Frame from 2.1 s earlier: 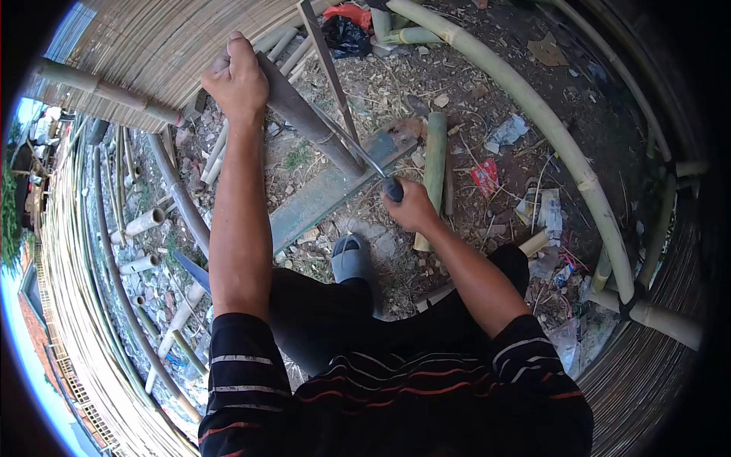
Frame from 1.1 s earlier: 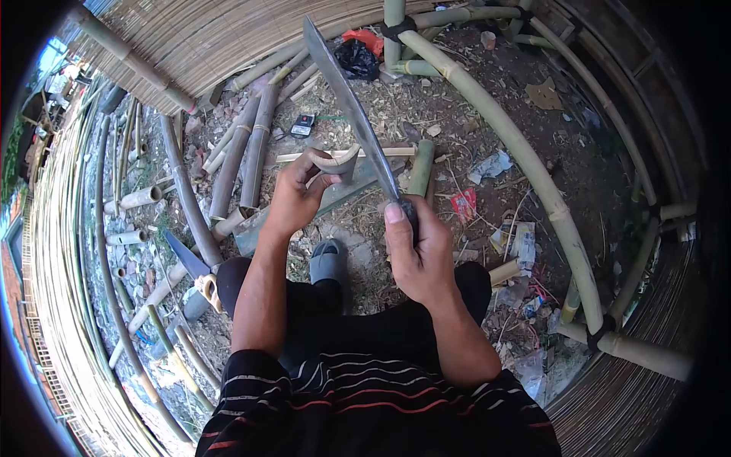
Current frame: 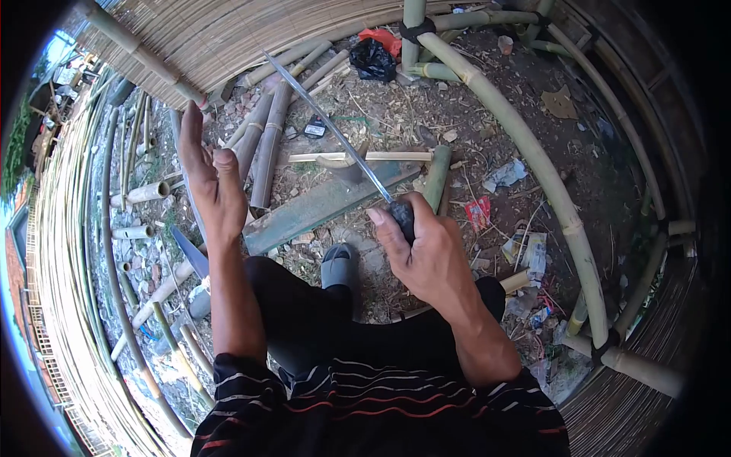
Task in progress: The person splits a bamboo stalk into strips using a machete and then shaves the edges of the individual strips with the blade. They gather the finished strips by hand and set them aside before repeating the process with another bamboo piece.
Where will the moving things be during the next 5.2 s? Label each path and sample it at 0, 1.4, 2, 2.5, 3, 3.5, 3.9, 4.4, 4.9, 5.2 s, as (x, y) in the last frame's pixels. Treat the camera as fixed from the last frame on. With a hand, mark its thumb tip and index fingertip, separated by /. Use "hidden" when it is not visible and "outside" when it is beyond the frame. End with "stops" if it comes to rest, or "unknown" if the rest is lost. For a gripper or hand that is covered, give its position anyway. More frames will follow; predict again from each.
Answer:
machete: (340, 139) (345, 147) (345, 144) (353, 147) (398, 220) (378, 113) (347, 106) (350, 111) (320, 122) (325, 163)
gray split bamboo piece: (346, 167) (321, 132) (347, 136) (334, 147) (329, 138) (343, 156) (343, 164) (349, 163) (310, 151) (296, 153)
left hand: (225, 150)/(191, 107) (303, 120)/(303, 109) (326, 58)/(317, 81) (289, 69)/(295, 93) (300, 69)/(295, 81) (346, 168)/(334, 161) (346, 176)/(333, 169) (354, 172)/(339, 168) (259, 39)/(258, 46) (268, 120)/(266, 124)
right hand: (374, 218)/(396, 208) (366, 172)/(378, 164) (335, 189)/(340, 187) (383, 178)/(385, 168) (400, 264)/(404, 264) (406, 205)/(390, 219) (380, 190)/(373, 209) (375, 194)/(382, 203) (344, 188)/(376, 201) (358, 196)/(370, 190)

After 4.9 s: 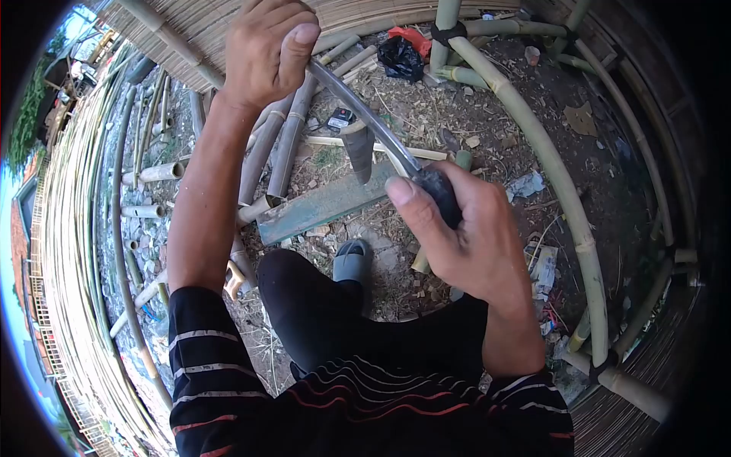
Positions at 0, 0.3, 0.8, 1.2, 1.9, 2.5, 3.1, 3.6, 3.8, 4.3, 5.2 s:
machete: (371, 120) (358, 160) (349, 168) (379, 153) (464, 177) (468, 193) (476, 189) (497, 211) (505, 219) (504, 231) (513, 241)
gray split bamboo piece: (359, 149) (328, 146) (320, 155) (362, 128) (311, 236) (328, 162) (382, 171) hidden hidden hidden hidden
bundle of pale bamboo strips: hidden hidden hidden hidden (402, 149) (402, 149) (396, 160) (398, 160) (393, 160) (391, 157) (366, 208)
left hand: (312, 25)/(305, 32) (301, 110)/(298, 114) (324, 119)/(319, 122) (354, 139)/(342, 128) (334, 225)/(335, 207) (360, 174)/(359, 173) (411, 188)/(381, 183) (409, 151)/(399, 165) (410, 150)/(387, 167) (423, 148)/(395, 154) (395, 213)/(376, 205)
right hand: (394, 191)/(419, 207) (389, 196)/(401, 191) (372, 198)/(384, 193) (411, 185)/(415, 175) (461, 221)/(467, 228) (459, 236)/(464, 245) (461, 235)/(466, 245) (479, 256)/(484, 266) (485, 262)/(489, 274) (487, 278)/(494, 291) (496, 290)/(503, 301)

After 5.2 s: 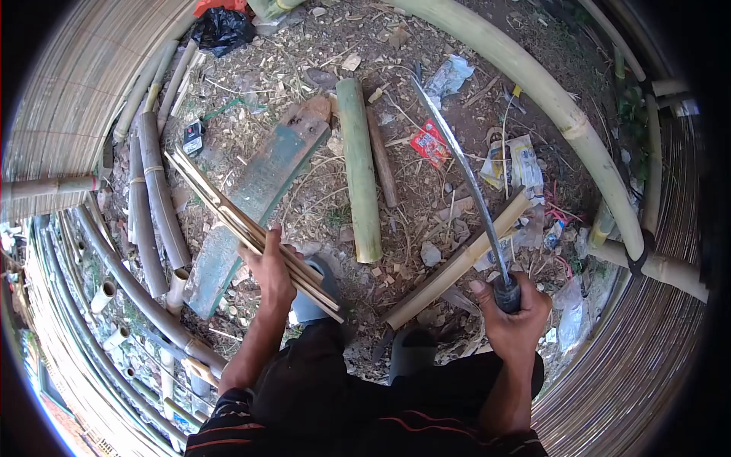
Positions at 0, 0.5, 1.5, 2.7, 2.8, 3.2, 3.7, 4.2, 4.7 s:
machete: (472, 183) (458, 186) (584, 209) (460, 134) (462, 128) (456, 128) (419, 134) (234, 121) (170, 92)
bundle of pale bamboo strips: (254, 236) (314, 55) (281, 89) stops
gray bamboo half with a node: (461, 263) (461, 263) (444, 257) (375, 230) (375, 229) (365, 226) (363, 194) (206, 213) (89, 303)
left hand: (281, 230)/(257, 230) (294, 97)/(287, 63) (403, 283)/(407, 263) (304, 318)/(361, 308) (302, 318)/(359, 308) (294, 321)/(345, 302) (321, 284)/(314, 268) (201, 300)/(182, 211) (123, 289)/(97, 272)
right hand: (478, 283)/(496, 291) (467, 281)/(486, 286) (533, 268)/(538, 278) (422, 189)/(433, 192) (420, 192)/(433, 195) (418, 189)/(431, 189) (366, 195)/(389, 195) (234, 246)/(254, 219) (202, 261)/(243, 221)

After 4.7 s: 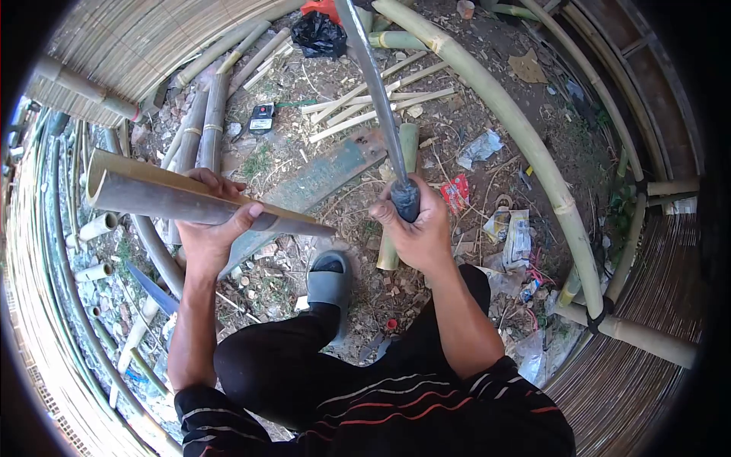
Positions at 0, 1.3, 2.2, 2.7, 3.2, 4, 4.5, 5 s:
machete: (380, 101) (283, 114) (232, 114) (283, 114) (302, 123) (298, 144) (332, 130) (393, 204)
gray bamboo half with a node: (206, 203) (295, 170) (232, 169) (237, 127) (269, 110) (258, 105) (294, 120) (290, 107)
narrow bamboo strip: hidden hidden hidden hidden hidden (307, 99) (319, 91) (370, 97)
left hand: (259, 206)/(221, 183) (339, 191)/(305, 168) (141, 67)/(145, 83) (168, 131)/(176, 140) (206, 96)/(212, 109) outside/(238, 42) outside/(264, 30) outside/(228, 21)
right hand: (363, 208)/(384, 196) (372, 275)/(375, 256) (332, 110)/(384, 161) (322, 78)/(354, 110) (342, 110)/(363, 137) (286, 186)/(297, 201) (371, 165)/(372, 153) (404, 229)/(408, 221)

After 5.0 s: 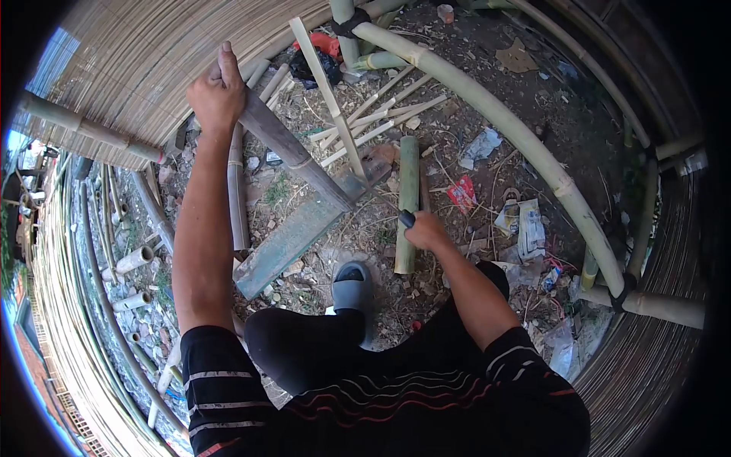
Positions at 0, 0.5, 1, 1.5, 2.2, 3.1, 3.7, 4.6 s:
machete: (397, 211) (429, 190) (358, 153) (330, 179) (329, 178) (316, 161) (233, 151) (299, 140)
gray bamboo half with a node: (286, 144) (310, 179) (338, 201) (328, 210) (330, 208) (322, 195) (250, 198) (267, 141)
left hand: (233, 44)/(225, 83) (299, 194)/(267, 140) (358, 218)/(347, 200) (356, 226)/(347, 207) (358, 224)/(350, 205) (298, 222)/(231, 153) (143, 125)/(149, 141) (226, 138)/(234, 152)
right hand: (409, 233)/(414, 226) (426, 245)/(431, 245) (428, 259)/(416, 268) (402, 280)/(401, 281) (401, 278)/(402, 279) (375, 259)/(395, 246) (301, 196)/(323, 169) (347, 145)/(351, 134)

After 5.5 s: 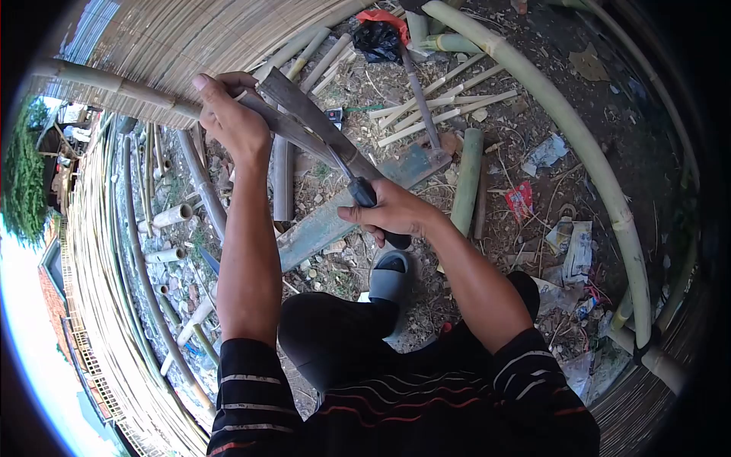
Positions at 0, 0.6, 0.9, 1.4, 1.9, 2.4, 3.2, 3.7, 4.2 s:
machete: (345, 169) (345, 164) (353, 150) (366, 138) (403, 193) (399, 141) (412, 190) (425, 162) (500, 201)
gray bamboo half with a node: (303, 135) (313, 132) (316, 144) (340, 139) (332, 135) (327, 136) (318, 203) (309, 184) (304, 174)
narrow bamboo strip: (311, 114) (318, 111) (321, 101) (375, 112) (371, 114) (366, 115) (406, 157) (419, 145) (453, 159)
left hand: (195, 78)/(249, 89) (214, 68)/(259, 82) (217, 71)/(255, 92) (255, 34)/(292, 59) (228, 44)/(263, 70) (227, 54)/(263, 73) (207, 184)/(258, 177) (201, 164)/(255, 157) (193, 135)/(236, 139)
right hand: (339, 214)/(365, 217) (343, 203)/(361, 199) (379, 184)/(381, 175) (370, 187)/(388, 185) (430, 255)/(438, 244) (426, 201)/(432, 199) (392, 219)/(398, 221) (398, 202)/(403, 201) (474, 229)/(481, 224)

